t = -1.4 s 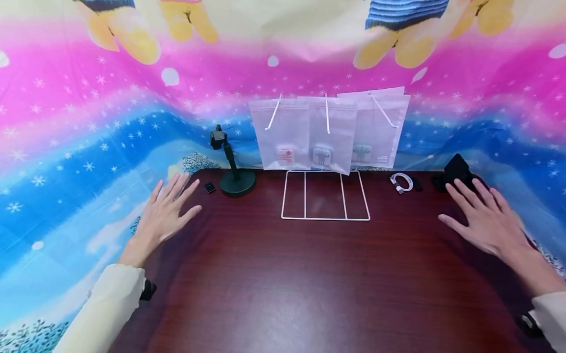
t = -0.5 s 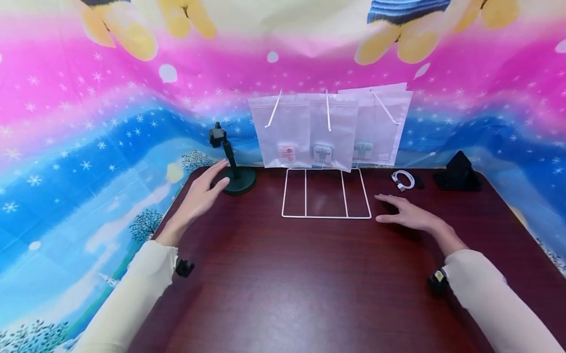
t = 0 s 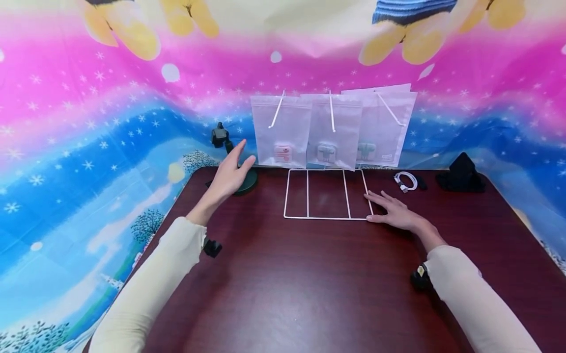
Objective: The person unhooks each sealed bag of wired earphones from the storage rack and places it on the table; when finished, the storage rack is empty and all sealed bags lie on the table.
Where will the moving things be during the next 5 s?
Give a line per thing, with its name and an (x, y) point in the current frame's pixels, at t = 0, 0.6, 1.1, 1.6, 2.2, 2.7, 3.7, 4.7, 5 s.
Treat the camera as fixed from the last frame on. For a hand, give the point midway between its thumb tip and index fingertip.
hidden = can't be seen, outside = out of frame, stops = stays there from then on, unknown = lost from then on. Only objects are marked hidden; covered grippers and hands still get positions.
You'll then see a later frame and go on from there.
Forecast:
sealed bag with pink earphones: (281, 132) (281, 132) (285, 131) (284, 137) (284, 153) (281, 166) (266, 182) (251, 225) (252, 229)
left hand: (246, 147) (254, 115) (254, 108) (253, 117) (247, 135) (241, 143) (217, 147) (215, 182) (220, 188)

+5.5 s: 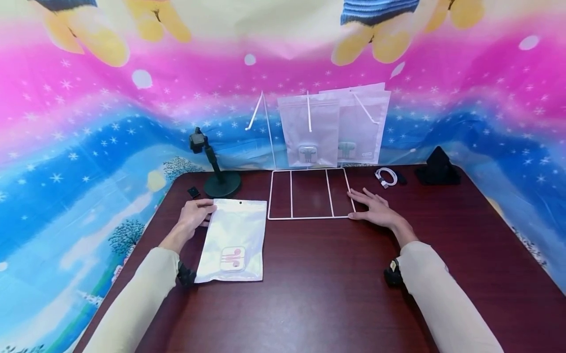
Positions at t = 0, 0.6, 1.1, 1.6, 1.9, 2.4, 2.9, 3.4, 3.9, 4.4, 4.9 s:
sealed bag with pink earphones: (233, 239) (262, 244) stops
sealed bag with blue earphones: (310, 131) (310, 131) (310, 131) (310, 131) (310, 131) (310, 131) (310, 131) (311, 135) (311, 145) (310, 160) (313, 172)
left hand: (211, 203) (209, 199) (219, 173) (241, 143) (255, 130) (265, 111) (276, 110) (284, 121) (284, 132) (283, 145) (280, 151)

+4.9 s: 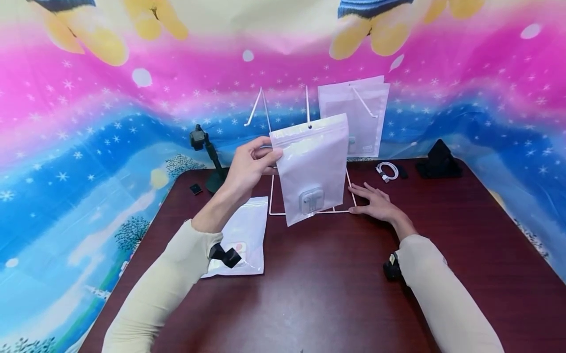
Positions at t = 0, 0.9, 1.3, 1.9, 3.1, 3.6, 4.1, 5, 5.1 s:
sealed bag with blue earphones: (311, 168) (251, 191) (188, 196) (140, 215) (166, 239) (174, 240) stops
left hand: (278, 147) (212, 178) (145, 185) (92, 194) (136, 205) (150, 207) unknown

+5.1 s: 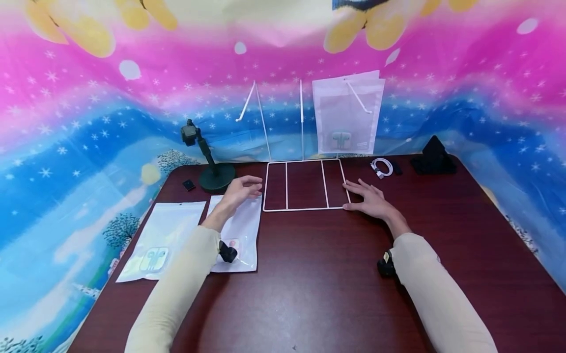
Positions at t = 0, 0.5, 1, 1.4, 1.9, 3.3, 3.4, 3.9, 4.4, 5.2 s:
sealed bag with mint green earphones: (348, 117) (348, 117) (348, 117) (348, 117) (348, 117) (348, 117) (347, 116) (349, 120) (352, 130) (359, 141)
left hand: (256, 182) (259, 190) (261, 196) stops

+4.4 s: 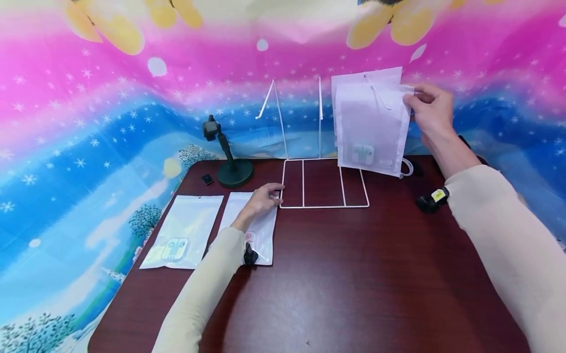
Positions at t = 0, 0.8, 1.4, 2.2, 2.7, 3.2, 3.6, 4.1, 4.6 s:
sealed bag with mint green earphones: (372, 128) (380, 139) (387, 151) (394, 155) (405, 179) (417, 204) (415, 219) (411, 227) (411, 228)
right hand: (399, 90) (408, 99) (419, 109) (427, 112) (432, 139) (436, 161) (435, 176) (428, 188) (432, 181)

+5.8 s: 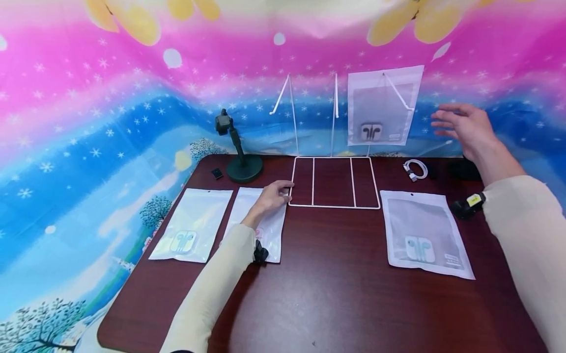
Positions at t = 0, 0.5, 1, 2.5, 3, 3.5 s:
sealed bag with black earphones: (383, 107) (383, 107) (388, 111) (404, 147) (412, 159) (421, 163)
right hand: (432, 108) (413, 91) (408, 84) (427, 102) (436, 112) (445, 113)

